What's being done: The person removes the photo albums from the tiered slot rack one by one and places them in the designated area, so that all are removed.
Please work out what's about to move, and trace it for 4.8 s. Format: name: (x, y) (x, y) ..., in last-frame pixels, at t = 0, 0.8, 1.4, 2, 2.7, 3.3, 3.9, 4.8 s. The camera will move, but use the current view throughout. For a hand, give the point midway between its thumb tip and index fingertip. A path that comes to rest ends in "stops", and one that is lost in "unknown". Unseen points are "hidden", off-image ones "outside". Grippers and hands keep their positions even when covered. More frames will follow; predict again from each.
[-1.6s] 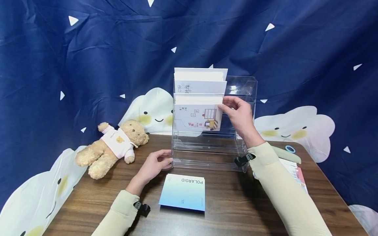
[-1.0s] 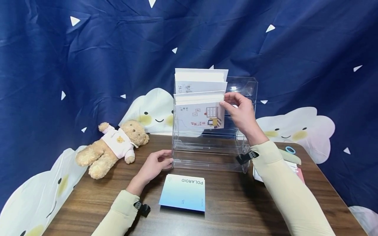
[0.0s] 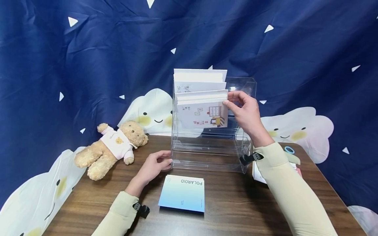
white photo album with cartoon room illustration: (202, 111) (209, 112) (213, 115) (217, 123) (225, 137) (232, 154) (235, 168) (239, 184)
right hand: (229, 99) (237, 101) (241, 106) (247, 115) (256, 131) (264, 148) (267, 161) (271, 175)

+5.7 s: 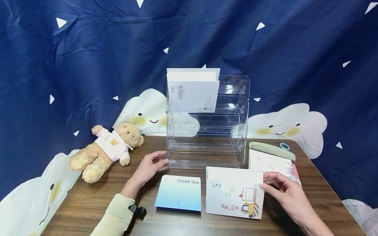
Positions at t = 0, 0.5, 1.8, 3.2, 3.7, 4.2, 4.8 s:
white photo album with cartoon room illustration: (234, 193) (233, 199) (232, 198) (231, 200) stops
right hand: (266, 180) (263, 183) (260, 180) (256, 183) stops

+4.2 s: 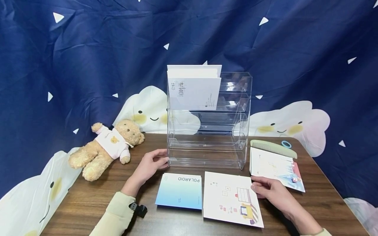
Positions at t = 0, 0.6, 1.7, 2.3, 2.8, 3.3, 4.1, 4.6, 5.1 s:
right hand: (255, 181) (255, 182) (255, 182) (255, 183) (254, 183) (255, 184) (258, 176) (253, 158) (241, 134)

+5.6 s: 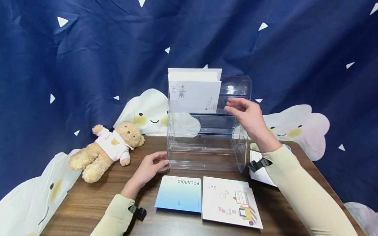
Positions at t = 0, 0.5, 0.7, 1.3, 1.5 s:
right hand: (230, 104) (222, 84) (219, 83) stops

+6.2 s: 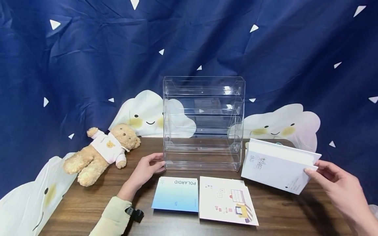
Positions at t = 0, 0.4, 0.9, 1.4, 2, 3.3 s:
white photo album with Chinese lettering: (279, 168) (289, 184) (298, 204) (300, 210) (295, 212) (290, 212)
right hand: (312, 167) (328, 183) (338, 201) (341, 206) (333, 205) (319, 206)

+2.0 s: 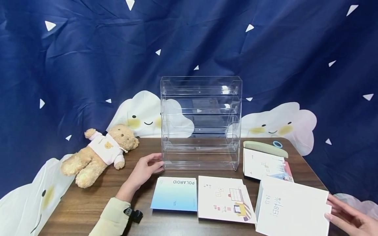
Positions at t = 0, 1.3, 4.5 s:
right hand: (330, 202) (316, 203) unknown

